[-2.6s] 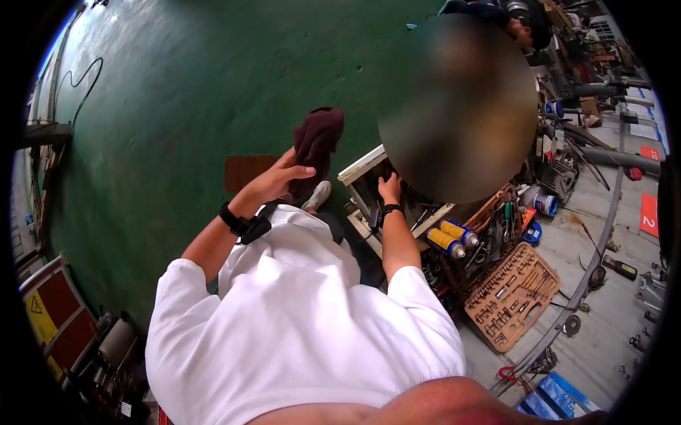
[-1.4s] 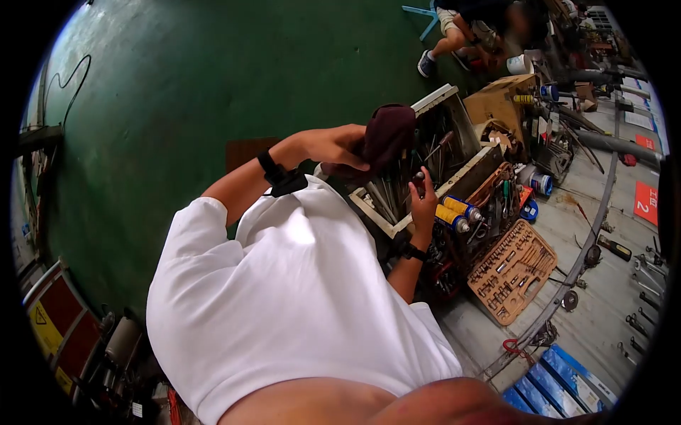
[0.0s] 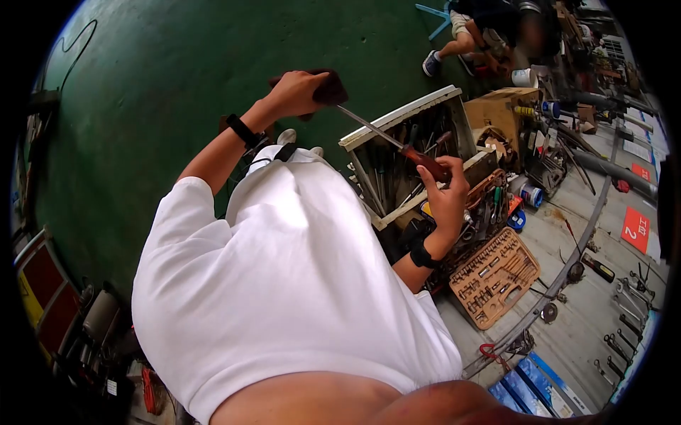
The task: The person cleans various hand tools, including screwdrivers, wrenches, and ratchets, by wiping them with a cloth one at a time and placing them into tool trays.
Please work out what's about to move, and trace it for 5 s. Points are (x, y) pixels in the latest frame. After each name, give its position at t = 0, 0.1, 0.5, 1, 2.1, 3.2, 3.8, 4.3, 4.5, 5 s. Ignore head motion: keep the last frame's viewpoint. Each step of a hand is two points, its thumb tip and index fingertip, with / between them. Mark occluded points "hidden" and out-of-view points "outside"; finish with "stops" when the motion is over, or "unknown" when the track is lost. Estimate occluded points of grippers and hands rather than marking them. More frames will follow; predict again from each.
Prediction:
dark maroon cloth: (325, 89) (332, 97) (365, 120) (274, 48) (383, 115) (343, 70) (325, 75) (308, 67) (327, 54) (396, 96)
long red-handled screwdriver: (396, 143) (393, 144) (371, 138) (422, 138) (385, 74) (438, 94) (359, 90) (368, 106) (399, 95) (405, 81)
left hand: (326, 101)/(321, 86) (328, 110)/(327, 94) (356, 126)/(360, 112) (279, 60)/(277, 50) (387, 129)/(398, 106) (360, 109)/(347, 99) (321, 94)/(321, 74) (315, 43)/(322, 38) (320, 19)/(348, 24) (410, 91)/(412, 71)
right hand: (422, 168)/(439, 162) (415, 165)/(430, 159) (379, 157)/(390, 154) (448, 189)/(447, 187) (393, 146)/(391, 141) (367, 96)/(377, 57) (330, 87)/(361, 99) (375, 111)/(382, 126) (402, 102)/(397, 128) (405, 93)/(398, 95)

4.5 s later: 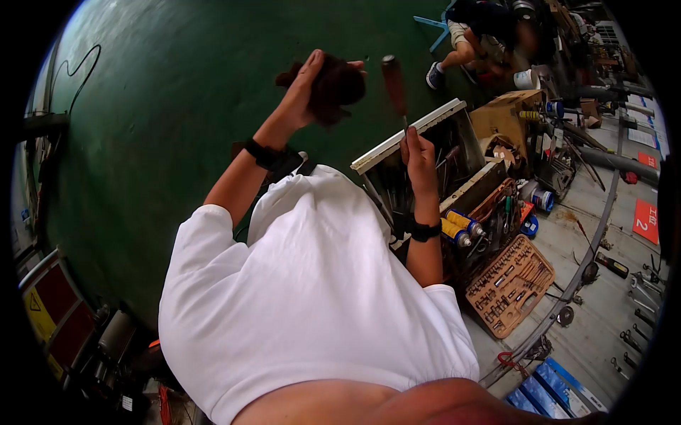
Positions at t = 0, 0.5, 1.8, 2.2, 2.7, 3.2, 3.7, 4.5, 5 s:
dark maroon cloth: (333, 88) (402, 125) (382, 153) (370, 137) (350, 142) (297, 71) (365, 148) (400, 150) (395, 142)
long red-handled screwdriver: (405, 123) (410, 109) (406, 156) (396, 147) (383, 158) (415, 170) (393, 172) (388, 174) (390, 198)
left hand: (323, 54)/(350, 56) (415, 121)/(416, 97) (373, 145)/(385, 133) (371, 131)/(387, 124) (337, 135)/(354, 122) (297, 68)/(300, 58) (358, 151)/(368, 140) (396, 158)/(401, 153) (388, 145)/(385, 145)
right hand: (408, 131)/(406, 155) (411, 121)/(404, 123) (403, 156)/(411, 161) (398, 153)/(404, 157) (387, 166)/(395, 167) (418, 178)/(422, 176) (392, 177)/(394, 172) (386, 180)/(390, 174) (393, 199)/(393, 197)

